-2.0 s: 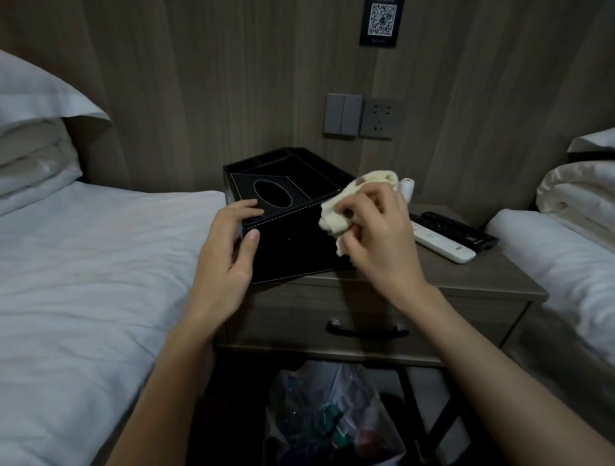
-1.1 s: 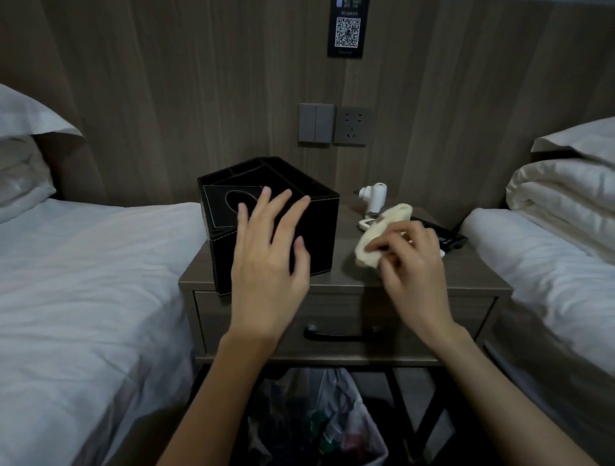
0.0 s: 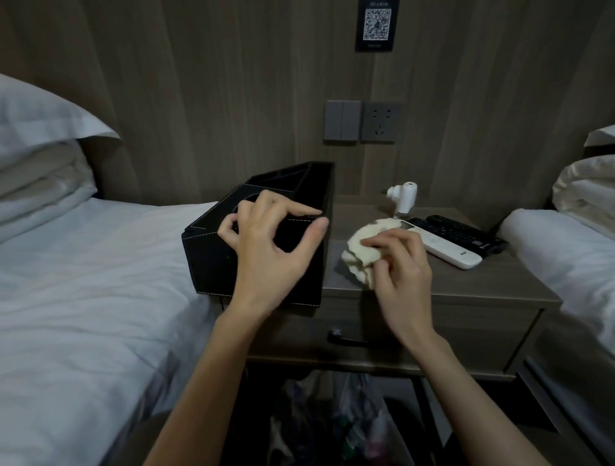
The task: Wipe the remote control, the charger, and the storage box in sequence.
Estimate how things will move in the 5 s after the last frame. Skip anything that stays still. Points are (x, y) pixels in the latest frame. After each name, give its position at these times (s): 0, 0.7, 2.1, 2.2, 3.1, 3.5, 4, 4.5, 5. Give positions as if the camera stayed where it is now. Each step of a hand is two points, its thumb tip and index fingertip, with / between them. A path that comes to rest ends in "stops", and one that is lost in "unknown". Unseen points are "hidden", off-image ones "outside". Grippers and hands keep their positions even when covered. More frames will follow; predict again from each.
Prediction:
black leather storage box: (269, 233) (264, 234) (281, 226) (282, 224) (284, 221) (287, 227) (286, 228) (284, 228) (285, 234)
cream spotted cloth: (370, 248) (244, 224) (254, 222) (250, 235) (292, 213) (269, 229) (285, 234) (280, 268) (326, 203)
left hand: (329, 219)/(322, 219) (199, 208)/(214, 196) (196, 218)/(181, 188) (196, 216)/(181, 187) (243, 189)/(247, 193) (237, 189)/(249, 196) (237, 193)/(249, 194) (245, 192)/(252, 198) (244, 191)/(250, 202)
right hand: (383, 259)/(365, 242) (241, 247)/(226, 211) (258, 236)/(244, 198) (253, 254)/(239, 217) (301, 224)/(284, 194) (267, 252)/(256, 217) (285, 249)/(271, 226) (276, 294)/(261, 265) (330, 223)/(314, 193)

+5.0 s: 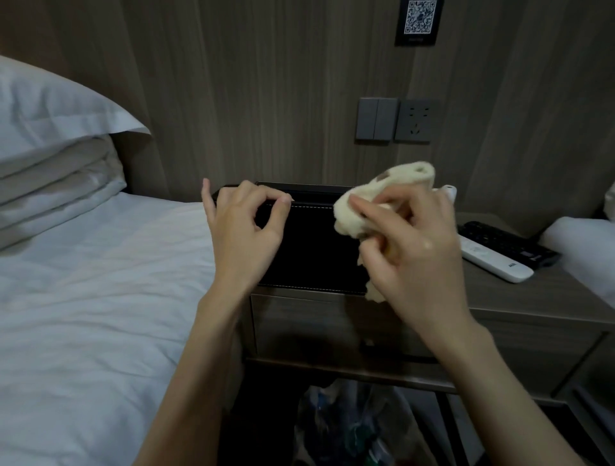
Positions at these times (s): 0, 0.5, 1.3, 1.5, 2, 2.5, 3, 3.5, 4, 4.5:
black leather storage box: (327, 238) (326, 239) (323, 239) (320, 239) (323, 239) (325, 240) (352, 245) (345, 237) stops
cream spotted cloth: (375, 207) (330, 311) (360, 299) (411, 256) (410, 274) (470, 264) (384, 286) (338, 278) (338, 250) (323, 312)
left hand: (285, 192)/(290, 203) (313, 205)/(319, 194) (336, 220)/(354, 195) (338, 223)/(351, 195) (348, 222)/(359, 196) (406, 231)/(391, 201) (310, 179)/(326, 211) (319, 207)/(325, 187) (303, 210)/(315, 202) (320, 223)/(315, 206)
right hand: (378, 229)/(362, 196) (326, 330)/(314, 316) (357, 319)/(344, 302) (407, 270)/(392, 245) (406, 295)/(387, 284) (478, 265)/(463, 233) (391, 289)/(374, 257) (339, 274)/(328, 242) (340, 252)/(332, 219) (329, 321)/(307, 304)

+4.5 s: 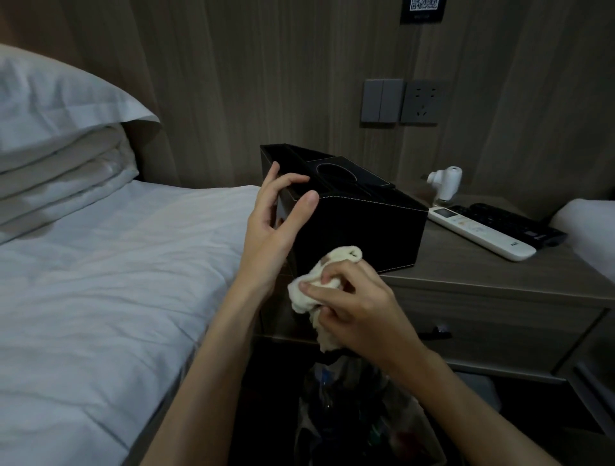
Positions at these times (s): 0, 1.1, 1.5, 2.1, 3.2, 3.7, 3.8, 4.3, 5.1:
black leather storage box: (341, 209) (330, 213) (338, 207) (333, 203) (325, 209) (296, 198) (294, 195) (298, 182) (318, 176)
cream spotted cloth: (322, 286) (383, 220) (357, 281) (386, 255) (478, 255) stops
left hand: (316, 198)/(313, 183) (287, 186)/(303, 186) (332, 211)/(343, 182) (334, 219)/(351, 189) (340, 255)/(353, 206) (306, 225)/(300, 186) (296, 216)/(290, 177) (292, 185)/(274, 160) (327, 186)/(310, 166)
right hand: (329, 295)/(307, 279) (389, 234)/(373, 205) (354, 297)/(338, 282) (386, 277)/(367, 261) (388, 235)/(380, 203) (346, 239)/(322, 201) (330, 235)/(308, 193) (313, 213)/(304, 192) (450, 189)/(440, 176)

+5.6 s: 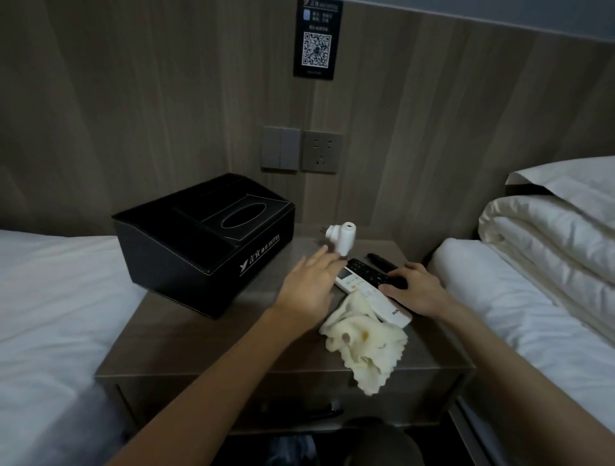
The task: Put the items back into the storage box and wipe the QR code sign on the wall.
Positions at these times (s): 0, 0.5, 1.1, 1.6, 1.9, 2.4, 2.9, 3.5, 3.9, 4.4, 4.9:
white remote control: (373, 296) (366, 295) (340, 268) (250, 164) (125, 144) (124, 186) (163, 216) stops
black remote control: (375, 277) (372, 272) (368, 236) (320, 160) (219, 153) (196, 203) (194, 217) (196, 225) stops
slim black remote control: (384, 264) (384, 264) (384, 264) (384, 264) (384, 264) (384, 264) (384, 264) (384, 264) (383, 263) (382, 262) (385, 252)
white plug-in charger: (342, 238) (342, 238) (342, 238) (342, 238) (342, 238) (342, 238) (342, 238) (342, 238) (342, 238) (343, 238) (344, 226)
left hand: (327, 285)/(345, 251) (341, 293)/(345, 267) (318, 267)/(319, 239) (233, 176)/(225, 135) (109, 155)/(106, 103) (111, 183)/(126, 137) (161, 222)/(184, 178) (192, 180)/(201, 143) (311, 210)/(318, 175) (349, 257)/(343, 214) (355, 245)/(352, 215)
right hand: (377, 286)/(385, 276) (368, 285)/(381, 282) (368, 254)/(379, 242) (308, 162)/(318, 140) (209, 161)/(222, 137) (185, 207)/(203, 188) (189, 232)/(206, 217) (235, 220)/(243, 196) (361, 239)/(364, 222) (369, 267)/(377, 250) (375, 262)/(376, 236)

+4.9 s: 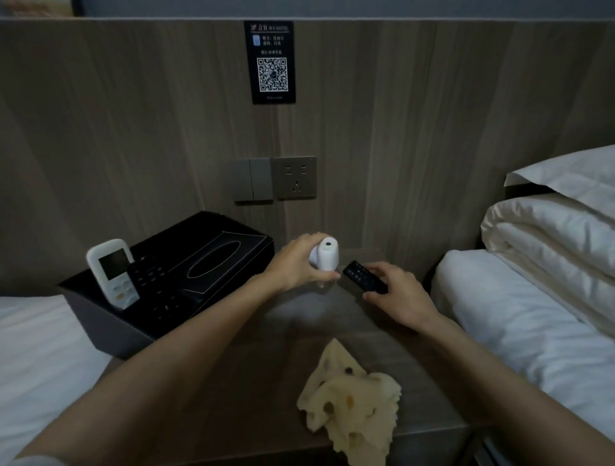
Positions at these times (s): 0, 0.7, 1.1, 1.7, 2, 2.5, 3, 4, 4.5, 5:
black leather storage box: (171, 286) (171, 286) (171, 286) (171, 286) (171, 286) (173, 288) (212, 302) (235, 307) stops
slim black remote control: (373, 282) (117, 286) (43, 307) (89, 324) (80, 321) stops
white plug-in charger: (325, 258) outside (48, 379) (65, 389) (64, 397) (127, 407) (64, 412) (77, 436) (88, 377) (159, 274)
left hand: (339, 278)/(333, 244) (69, 298)/(78, 205) (95, 396)/(100, 302) (118, 394)/(105, 300) (122, 398)/(103, 304) (174, 413)/(149, 314) (121, 400)/(118, 316) (199, 397)/(135, 296) (199, 339)/(157, 307) (198, 295)/(177, 256)
right hand: (364, 294)/(363, 264) (161, 271)/(181, 199) (114, 278)/(136, 217) (145, 311)/(140, 249) (208, 278)/(192, 250) (211, 328)/(207, 266) (191, 352)/(226, 290) (125, 389)/(147, 338) (184, 308)/(181, 273) (208, 233)/(203, 220)

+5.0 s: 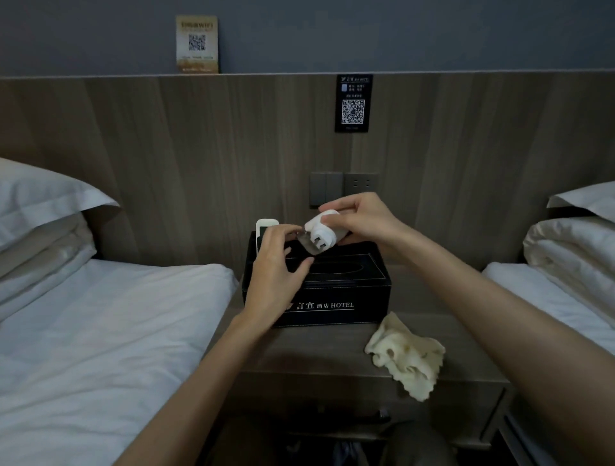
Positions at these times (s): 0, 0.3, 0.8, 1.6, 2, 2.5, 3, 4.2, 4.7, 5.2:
black leather storage box: (319, 281) (319, 281) (319, 281) (319, 281) (319, 281) (315, 278) (307, 257) (304, 247) stops
cream spotted cloth: (406, 354) (406, 354) (406, 354) (406, 354) (406, 354) (406, 354) (406, 354) (406, 354) (403, 359) (406, 294)
white plug-in charger: (321, 232) (319, 210) (291, 219) (292, 227) (295, 215) stops
left hand: (312, 258)/(303, 232) (291, 282)/(289, 264) (287, 292)/(289, 280) (285, 289)/(288, 280) (271, 287)/(278, 278) (261, 298)/(267, 290) (256, 267)/(263, 261) (303, 269)/(305, 254) (387, 330)/(379, 321) (382, 254)/(376, 252)
right hand: (322, 219)/(318, 211) (321, 203)/(313, 193) (291, 215)/(282, 212) (288, 219)/(284, 213) (311, 243)/(304, 221) (348, 290)/(336, 266) (335, 266)/(326, 246) (370, 278)/(363, 269) (394, 327)/(392, 322) (400, 240)/(391, 226)

